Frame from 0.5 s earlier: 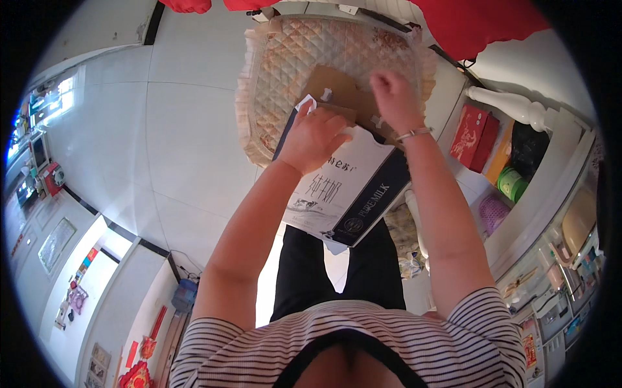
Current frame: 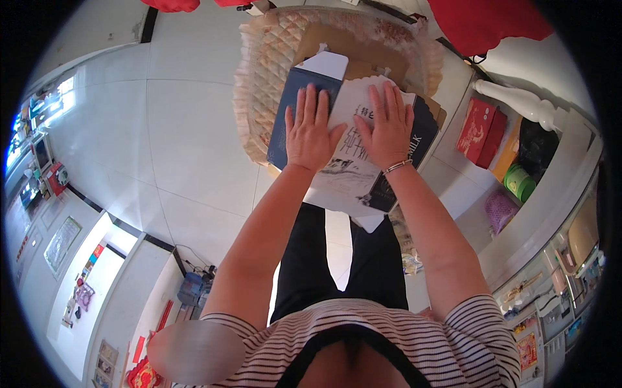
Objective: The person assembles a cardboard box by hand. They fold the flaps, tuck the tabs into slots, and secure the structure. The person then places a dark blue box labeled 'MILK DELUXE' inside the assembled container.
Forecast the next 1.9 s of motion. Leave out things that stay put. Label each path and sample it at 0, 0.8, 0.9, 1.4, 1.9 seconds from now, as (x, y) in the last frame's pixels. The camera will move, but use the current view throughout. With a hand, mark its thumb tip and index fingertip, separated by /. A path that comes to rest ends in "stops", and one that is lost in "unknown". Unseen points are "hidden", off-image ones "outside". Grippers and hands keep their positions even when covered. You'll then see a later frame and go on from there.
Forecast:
flattened blue and white milk carton: (352, 145) (358, 141) (357, 142) (347, 156) (285, 210)
flat brown cardboard: (355, 56) (355, 56) (355, 56) (376, 66) (243, 6)
left hand: (344, 123)/(324, 91) (337, 135)/(304, 97) (330, 137)/(287, 98) (322, 151)/(288, 118) (219, 220)/(185, 192)
right hand: (359, 120)/(373, 91) (401, 164)/(418, 164) (399, 166)/(415, 168) (383, 192)/(383, 177) (363, 287)/(369, 261)

